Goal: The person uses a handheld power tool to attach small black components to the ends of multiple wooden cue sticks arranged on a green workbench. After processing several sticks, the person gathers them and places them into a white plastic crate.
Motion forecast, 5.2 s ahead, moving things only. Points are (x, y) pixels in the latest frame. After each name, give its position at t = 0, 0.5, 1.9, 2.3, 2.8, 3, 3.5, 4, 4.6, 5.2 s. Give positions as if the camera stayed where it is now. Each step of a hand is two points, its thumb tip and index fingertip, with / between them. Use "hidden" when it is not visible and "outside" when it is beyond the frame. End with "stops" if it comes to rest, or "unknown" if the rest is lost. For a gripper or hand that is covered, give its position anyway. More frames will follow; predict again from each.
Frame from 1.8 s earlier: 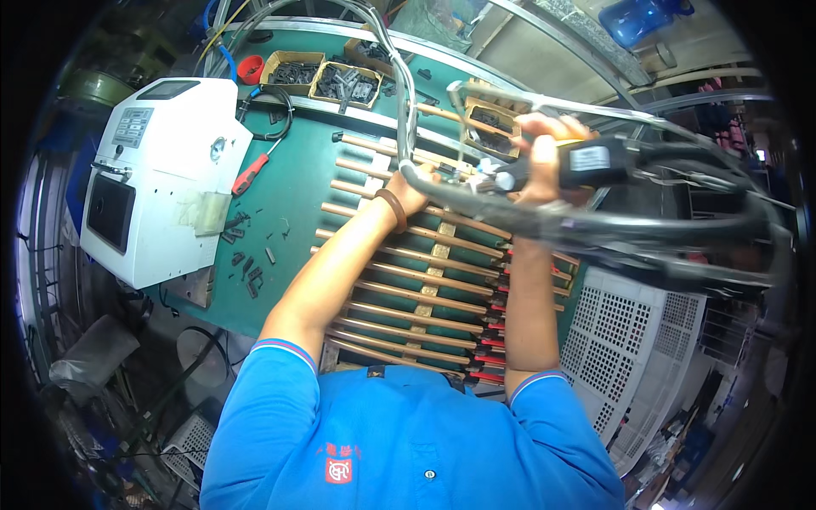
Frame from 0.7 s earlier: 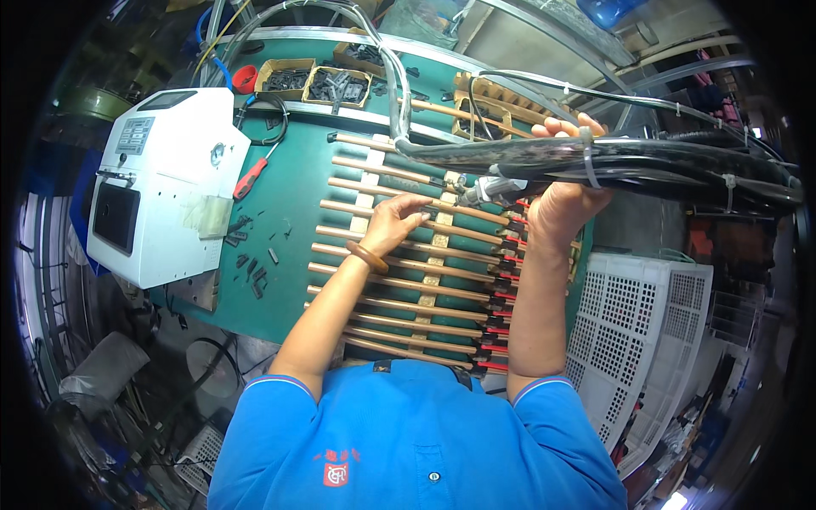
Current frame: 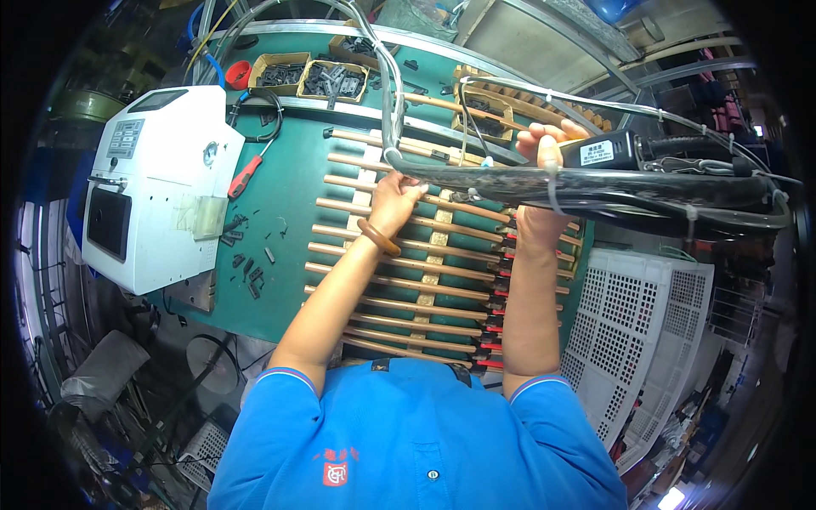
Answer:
black corded power screwdriver: (555, 162) (553, 163) (520, 173) (510, 173) (511, 170) (507, 170) (591, 155) (583, 176) (607, 188) (609, 210)
small black plastic clip: (422, 189) (438, 198) hidden hidden hidden hidden (434, 195) stops
left hand: (418, 191)/(418, 182) (431, 201)/(436, 188) (432, 208)/(425, 194) (427, 203)/(427, 191) (429, 206)/(428, 188) (429, 201)/(428, 187) (430, 202)/(432, 190) (432, 203)/(432, 192) (248, 245)/(241, 244) (243, 266)/(237, 265)
right hand: (550, 142)/(565, 123) (541, 140)/(560, 122) (511, 145)/(531, 129) (498, 145)/(514, 137) (495, 139)/(515, 124) (489, 141)/(505, 128) (586, 115)/(611, 94) (583, 144)/(607, 123) (615, 153)/(622, 138) (605, 180)/(619, 163)

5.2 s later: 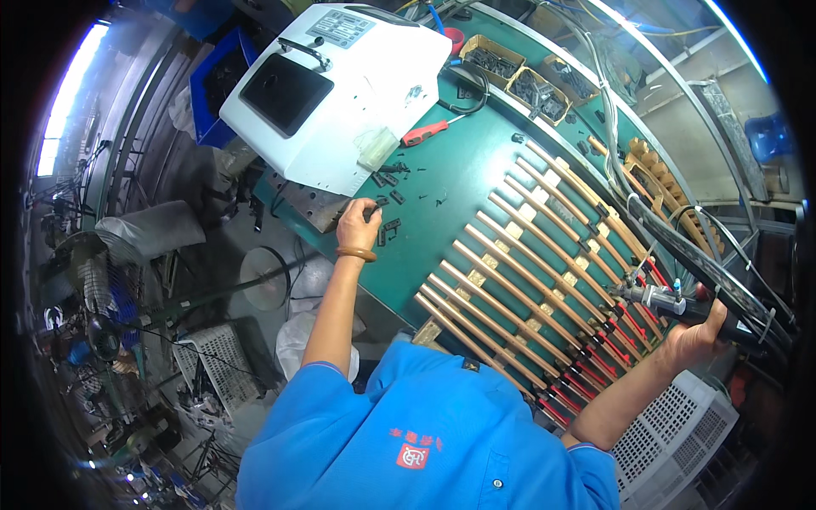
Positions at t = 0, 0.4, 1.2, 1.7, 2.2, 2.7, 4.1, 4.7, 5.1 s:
black corded power screwdriver: (714, 319) (697, 325) (694, 321) (696, 329) (700, 304) (693, 301) (671, 278) (665, 276) (658, 274)
small black plastic clip: hidden hidden (393, 222) (414, 207) (569, 259) (569, 256) stops
left hand: (380, 210)/(375, 206) (396, 191)/(399, 189) (389, 222)/(382, 219) (405, 206)/(414, 207) (564, 262)/(568, 255) (566, 255)/(569, 247) (561, 256)/(569, 251) (559, 256)/(564, 252) (557, 254)/(561, 247)
right hand: (722, 295)/(733, 287) (715, 302)/(716, 295) (714, 296)/(719, 288) (713, 303)/(723, 299) (711, 278)/(724, 274) (707, 273)/(721, 277) (675, 262)/(690, 256) (668, 261)/(682, 253) (653, 251)/(674, 246)

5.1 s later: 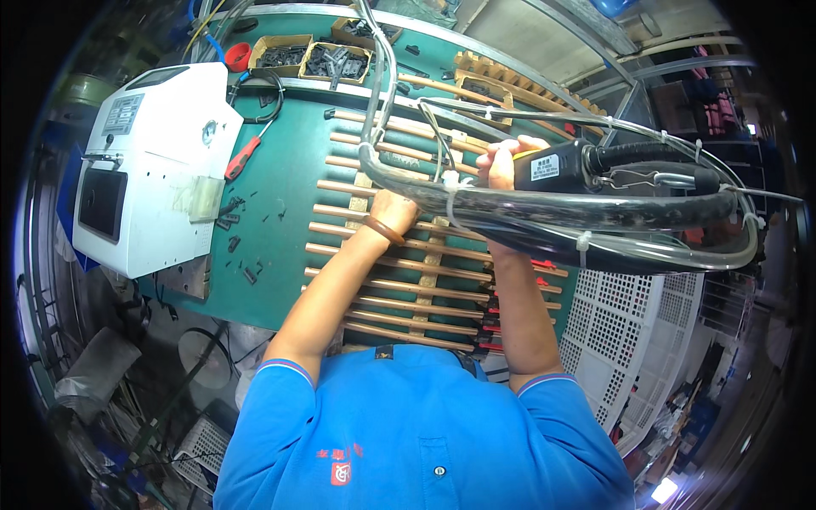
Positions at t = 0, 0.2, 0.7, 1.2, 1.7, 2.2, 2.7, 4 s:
black corded power screwdriver: (514, 175) (513, 176) (528, 177) (595, 193) (563, 216) (541, 216) (539, 217) (534, 217)
small black plastic clip: hidden hidden hidden (407, 228) (411, 224) (419, 223) hidden (429, 217)
left hand: (423, 202)/(424, 194) (428, 191)/(431, 185) (423, 203)/(423, 197) (409, 231)/(415, 220) (412, 229)/(413, 221) (416, 231)/(414, 220) (402, 224)/(399, 206) (424, 231)/(424, 223)
right hand: (496, 154)/(519, 137) (497, 155)/(518, 143) (527, 149)/(548, 132) (603, 155)/(619, 142) (568, 182)/(585, 162) (547, 187)/(565, 173) (540, 190)/(555, 177) (530, 195)/(565, 183)

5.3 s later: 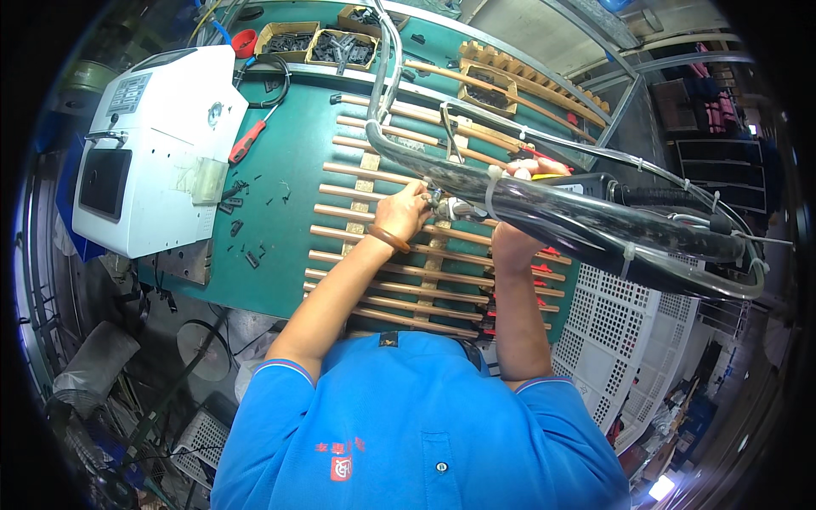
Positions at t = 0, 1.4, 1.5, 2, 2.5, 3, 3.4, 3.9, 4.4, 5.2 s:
black corded power screwdriver: (525, 196) (518, 188) (517, 187) (512, 188) (494, 188) (495, 173) (491, 175) (613, 166) (583, 194) (581, 218)
left hand: (431, 213)/(428, 203) (428, 214)/(425, 204) (429, 213)/(425, 204) (429, 210)/(425, 200) (437, 203)/(428, 198) (431, 203)/(422, 200) (423, 203)/(426, 191) (429, 209)/(425, 199) (424, 205)/(422, 197) (400, 242)/(406, 228)
right hand: (518, 171)/(537, 160) (517, 178)/(527, 158) (521, 181)/(526, 157) (501, 172)/(522, 160) (472, 168)/(493, 153) (486, 182)/(495, 154) (463, 175)/(475, 167) (621, 131)/(642, 112) (590, 158)/(614, 140) (590, 185)/(615, 165)

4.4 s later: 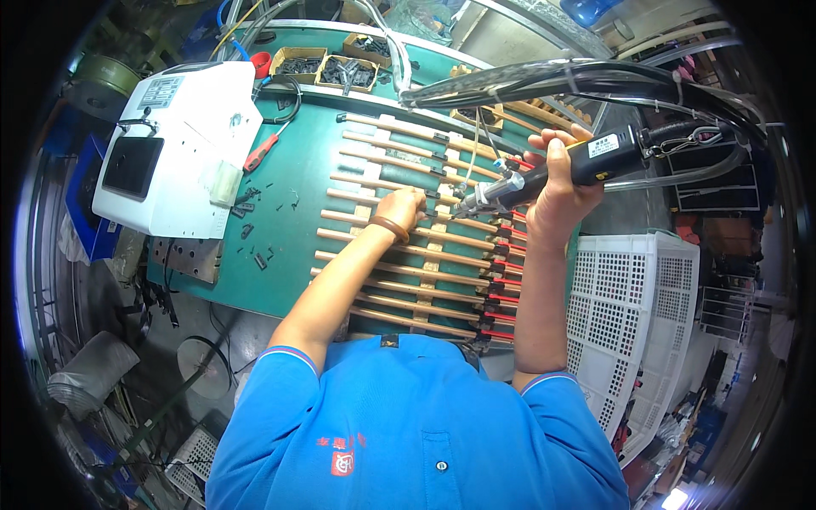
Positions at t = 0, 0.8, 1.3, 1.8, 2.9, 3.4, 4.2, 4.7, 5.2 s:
black corded power screwdriver: (555, 175) (554, 193) (543, 195) (532, 202) (511, 200) (501, 204) (487, 209) (476, 214) (570, 167)
small black plastic clip: hidden (396, 234) (415, 231) (427, 227) (428, 225) (426, 226) (421, 225) (416, 232) (424, 230)
left hand: (421, 214)/(420, 206) (399, 242)/(405, 231) (409, 237)/(409, 230) (419, 235)/(420, 229) (420, 235)/(421, 225) (420, 236)/(421, 226) (418, 235)/(419, 224) (416, 231)/(419, 217) (417, 234)/(419, 224)
right hand: (555, 142)/(576, 126) (557, 163)/(578, 145) (545, 167)/(565, 148) (532, 175)/(552, 158) (509, 176)/(515, 167) (498, 186)/(512, 170) (468, 199)/(489, 182) (456, 198)/(475, 184) (567, 134)/(587, 118)

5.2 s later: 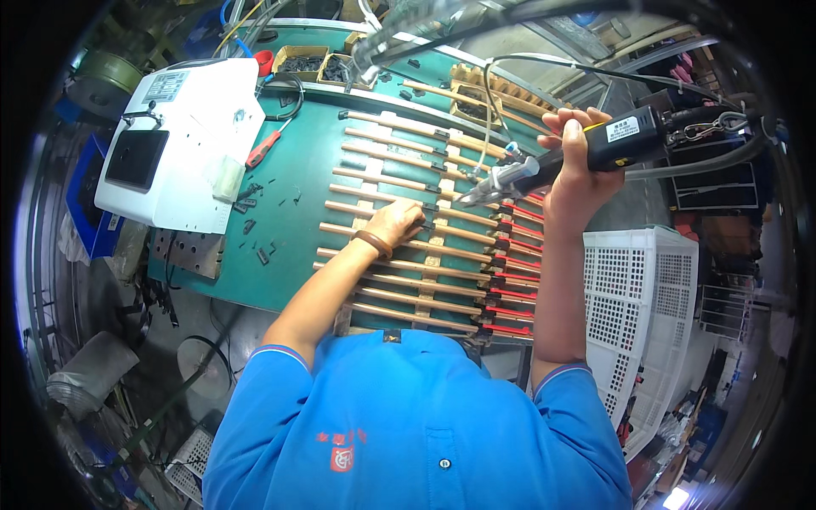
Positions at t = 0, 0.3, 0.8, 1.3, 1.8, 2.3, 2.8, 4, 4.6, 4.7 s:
black corded power screwdriver: (570, 157) (571, 174) (568, 195) (579, 180) (577, 184) (574, 187) (570, 193) (555, 232) (523, 231) (522, 230)
handful of black plastic clips: hidden hidden hidden hidden hidden (349, 55) (355, 54) (404, 300) (419, 246) (421, 245)
left hand: (419, 229)/(421, 218) (422, 228)/(422, 218) (365, 178)/(364, 171) (368, 71)/(354, 60) (359, 67)/(358, 62) (354, 60)/(349, 59) (354, 54)/(342, 58) (405, 281)/(420, 283) (414, 253)/(413, 241) (413, 252)/(412, 241)
right hand: (567, 125)/(585, 110) (574, 143)/(592, 131) (577, 169)/(585, 159) (590, 158)/(600, 145) (590, 159)/(600, 149) (584, 165)/(595, 152) (581, 172)/(594, 158) (554, 203)/(573, 185) (522, 205)/(542, 191) (522, 204)/(541, 191)

